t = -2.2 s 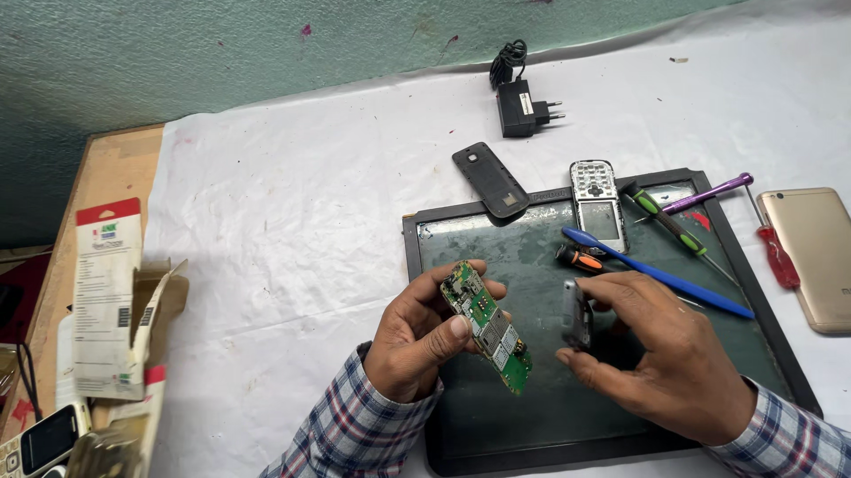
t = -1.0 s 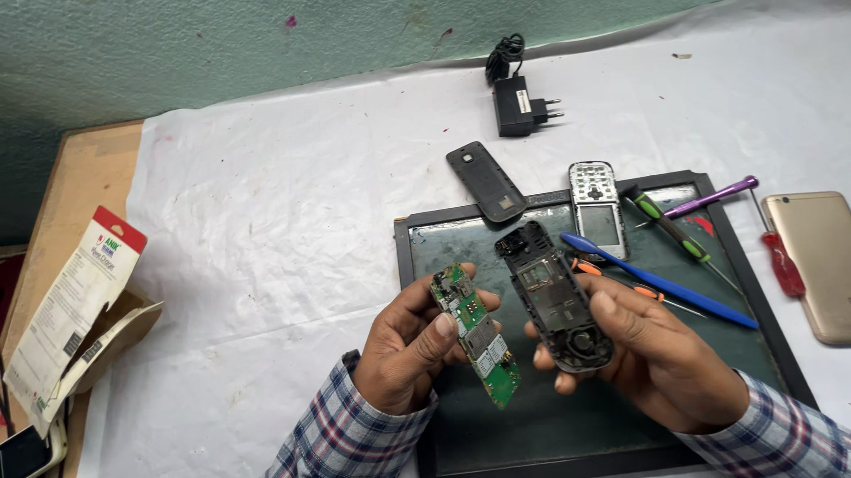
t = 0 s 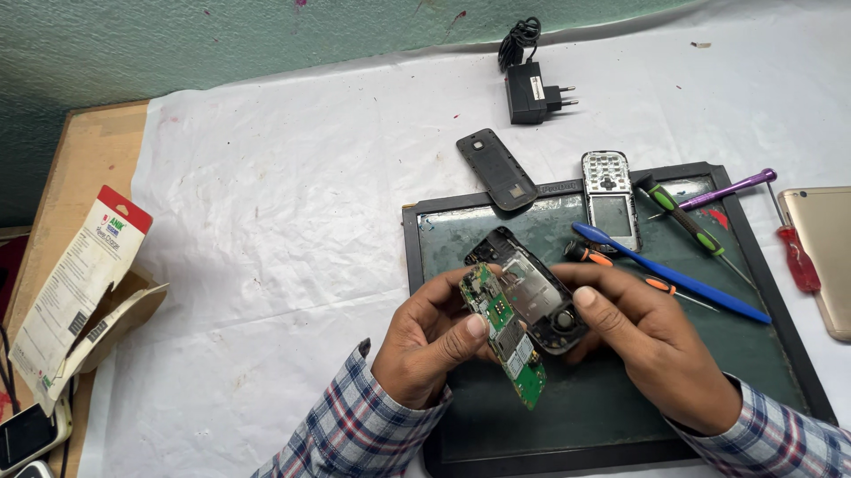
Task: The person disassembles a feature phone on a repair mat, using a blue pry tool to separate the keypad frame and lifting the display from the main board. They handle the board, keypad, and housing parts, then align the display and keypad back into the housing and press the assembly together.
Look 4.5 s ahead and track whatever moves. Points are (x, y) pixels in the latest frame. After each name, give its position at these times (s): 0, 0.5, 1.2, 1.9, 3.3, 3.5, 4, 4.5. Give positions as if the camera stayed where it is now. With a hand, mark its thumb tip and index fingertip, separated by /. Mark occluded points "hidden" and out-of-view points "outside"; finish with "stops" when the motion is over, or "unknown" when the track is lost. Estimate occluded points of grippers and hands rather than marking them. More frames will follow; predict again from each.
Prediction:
phone circuit board with display and keypad contacts: (504, 333) (517, 325) (565, 274) (576, 275) (531, 334) (527, 333) (518, 334) (516, 334)
black phone inner housing: (529, 288) (524, 278) (524, 278) (496, 336) (512, 355) (510, 355) (504, 355) (502, 356)
left hand: (478, 318)/(495, 274) (497, 326)/(500, 277) (478, 308)/(458, 301) (481, 359)/(465, 269) (460, 372)/(456, 262) (461, 369)/(455, 259) (456, 367)/(452, 258) (454, 366)/(450, 258)
right hand: (581, 293)/(547, 273) (539, 387)/(540, 331) (602, 301)/(577, 277) (612, 271)/(578, 252) (544, 374)/(526, 306) (542, 373)/(524, 303) (531, 373)/(516, 304) (529, 375)/(514, 305)

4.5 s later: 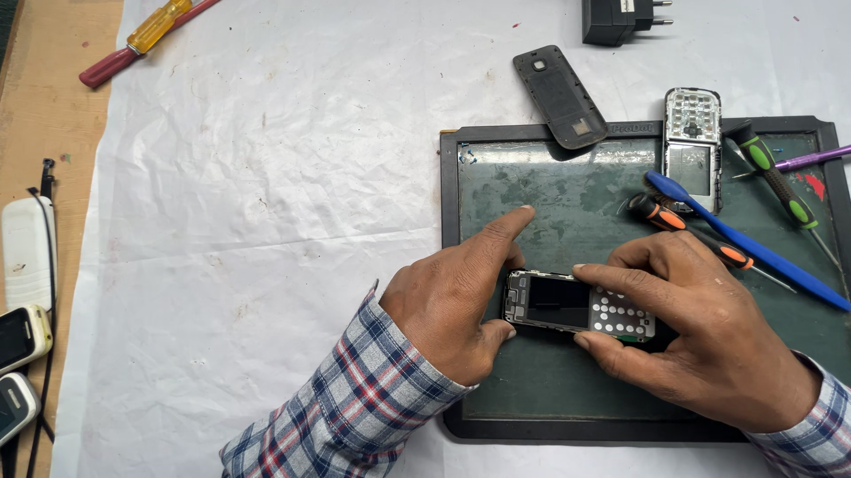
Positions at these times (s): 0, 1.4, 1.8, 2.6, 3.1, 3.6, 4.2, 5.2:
phone circuit board with display and keypad contacts: (580, 304) (571, 304) (570, 299) (574, 315) (569, 307) (577, 321) (594, 298) (594, 332)
black phone inner housing: (576, 331) (565, 330) (564, 332) (568, 341) (559, 331) (573, 348) (583, 325) (597, 302)
left hand: (508, 333)/(523, 207) (498, 329)/(516, 206) (500, 300)/(494, 250) (506, 311)/(496, 278) (511, 313)/(515, 276) (534, 333)/(512, 270) (560, 305)/(553, 273) (553, 277)/(569, 280)
right hand: (590, 351)/(582, 270) (587, 353)/(573, 273) (577, 357)/(554, 311) (583, 357)/(588, 286) (573, 339)/(579, 289) (586, 362)/(586, 283) (607, 324)/(593, 300) (626, 323)/(592, 326)

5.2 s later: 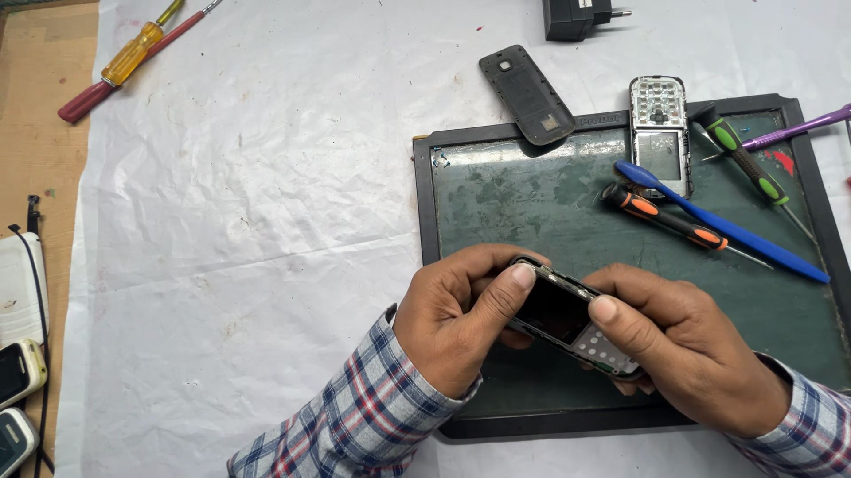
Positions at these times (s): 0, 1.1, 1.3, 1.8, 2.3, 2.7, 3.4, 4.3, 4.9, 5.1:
phone circuit board with display and keypad contacts: (574, 319) (556, 260) (558, 261) (557, 262) (544, 268) (539, 278) (555, 303) (554, 300) (532, 280) (563, 304)
black phone inner housing: (576, 289) (553, 290) (554, 291) (547, 290) (548, 277) (539, 284) (555, 308) (554, 305) (532, 285) (562, 308)
blue toothbrush: (722, 224) (722, 224) (722, 224) (722, 224) (722, 224) (719, 215) (669, 267) (679, 268) (649, 316) (695, 185)
left hand: (525, 268)/(545, 269) (504, 262)/(505, 221) (505, 264)/(505, 226) (521, 271)/(534, 247) (509, 262)/(535, 240) (524, 289)/(536, 249) (538, 327)/(555, 272) (533, 328)/(550, 264) (511, 314)/(530, 245) (538, 331)/(561, 270)
right hand: (607, 308)/(576, 313) (624, 265)/(580, 264) (608, 286)/(582, 264) (604, 293)/(581, 296) (641, 271)/(617, 276) (685, 204)/(693, 189) (623, 282)/(604, 249) (630, 266)/(629, 243) (623, 321)/(609, 301) (705, 195)/(705, 185)

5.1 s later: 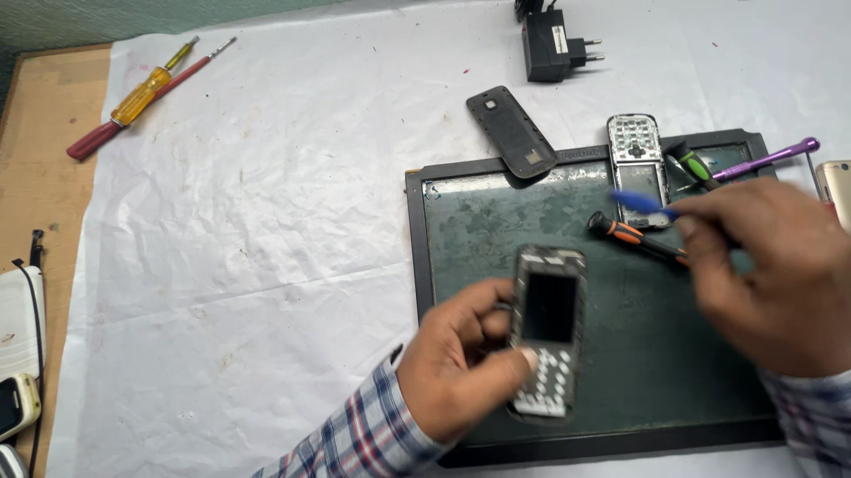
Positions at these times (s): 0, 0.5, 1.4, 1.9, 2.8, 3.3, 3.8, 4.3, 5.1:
phone circuit board with display and keypad contacts: (547, 332) (553, 352) (496, 329) (520, 335) (523, 313) (548, 308) (544, 315) (528, 328) (506, 333)
black phone inner housing: (547, 336) (551, 351) (497, 343) (531, 361) (546, 328) (551, 305) (541, 331) (511, 346) (447, 357)
blue toothbrush: (672, 212) (732, 194) (765, 225) stops
left hand: (522, 361)/(545, 298) (537, 376)/(556, 323) (534, 364)/(498, 293) (521, 352)/(535, 278) (498, 353)/(486, 252) (514, 321)/(503, 287) (498, 347)/(492, 266) (485, 371)/(472, 278) (397, 286)/(396, 252)
right hand: (682, 222)/(681, 213) (735, 192)/(737, 187) (641, 228)/(691, 188) (622, 328)/(624, 268) (576, 361)/(577, 277) (600, 308)/(571, 301) (581, 359)/(581, 294) (571, 381)/(558, 283) (428, 198)/(431, 189)

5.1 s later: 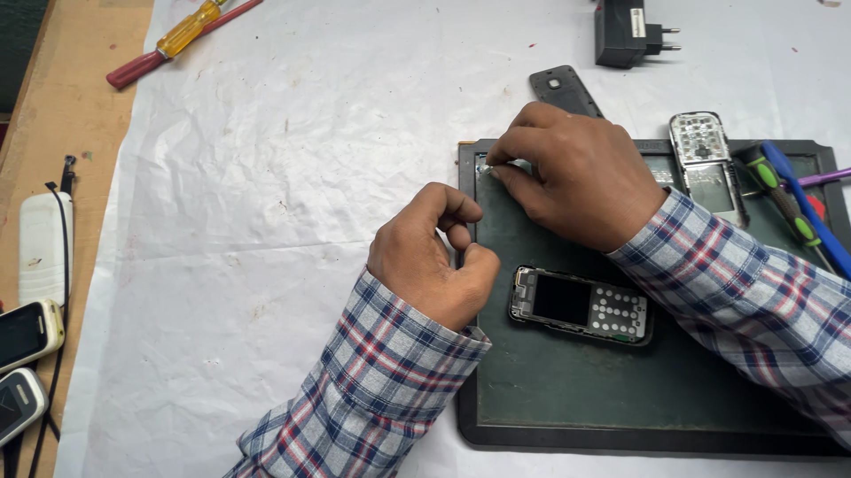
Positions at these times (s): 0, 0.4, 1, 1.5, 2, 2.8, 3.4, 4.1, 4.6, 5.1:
black phone inner housing: (580, 309) (580, 309) (580, 309) (580, 309) (558, 327) (556, 324) (553, 333) (554, 335) (571, 333) (595, 324)
tiny screw: hidden hidden (548, 275) (549, 276) (583, 306) (625, 343) (625, 345) hidden hidden hidden
left hand: (467, 253)/(468, 220) (468, 250)/(469, 217) (548, 282)/(549, 269) (541, 288)/(540, 277) (567, 353)/(564, 247) (551, 344)/(559, 246) (550, 347)/(556, 250) (546, 348)/(553, 253) (549, 348)/(557, 248) (552, 352)/(561, 244)
right hand: (501, 171)/(504, 162) (497, 168)/(513, 157) (565, 274)/(564, 284) (565, 290)/(561, 283) (656, 346)/(646, 316) (650, 365)/(638, 334) (652, 370)/(644, 342) (658, 378)/(632, 348) (768, 282)/(760, 253) (778, 244)/(811, 224)

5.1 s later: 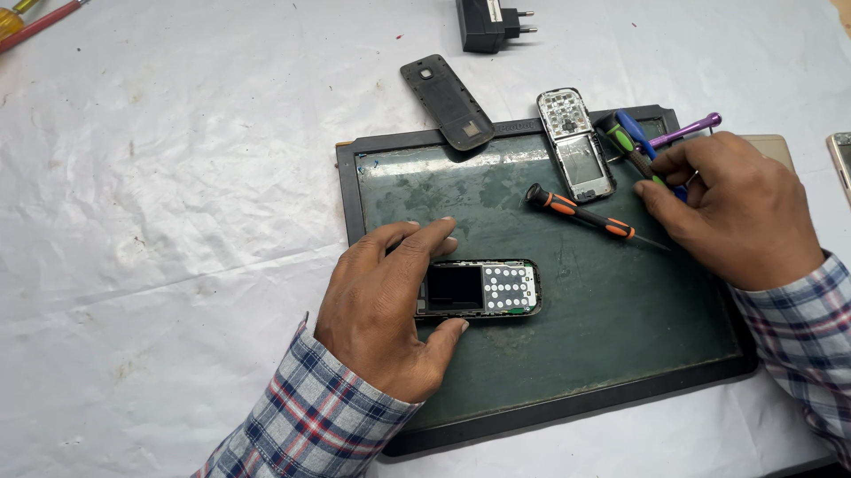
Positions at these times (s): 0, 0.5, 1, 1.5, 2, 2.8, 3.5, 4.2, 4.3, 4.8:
phone circuit board with display and keypad contacts: (473, 288) (470, 286) (468, 289) (470, 288) (466, 291) (414, 286) (497, 301) (492, 297) stops
black phone inner housing: (473, 295) (470, 293) (468, 296) (470, 295) (466, 297) (405, 287) (503, 320) (499, 317) stops
green and black screwdriver: (640, 162) (705, 197) (602, 291) (602, 292) (592, 301) (583, 302) (594, 313) (534, 316) stops
left hand: (459, 331)/(446, 221) (462, 333)/(465, 246) (468, 333)/(465, 250) (471, 327)/(464, 248) (468, 330)/(458, 250) (537, 332)/(541, 295) (497, 332)/(506, 258) (494, 332)/(495, 251) stops
right hand: (645, 190)/(667, 169) (676, 213)/(675, 194) (586, 314)/(590, 279) (586, 316)/(592, 281) (576, 323)/(575, 275) (548, 323)/(573, 300) (593, 341)/(595, 311) (618, 328)/(589, 291) (628, 324)/(608, 293) (622, 332)/(601, 289)

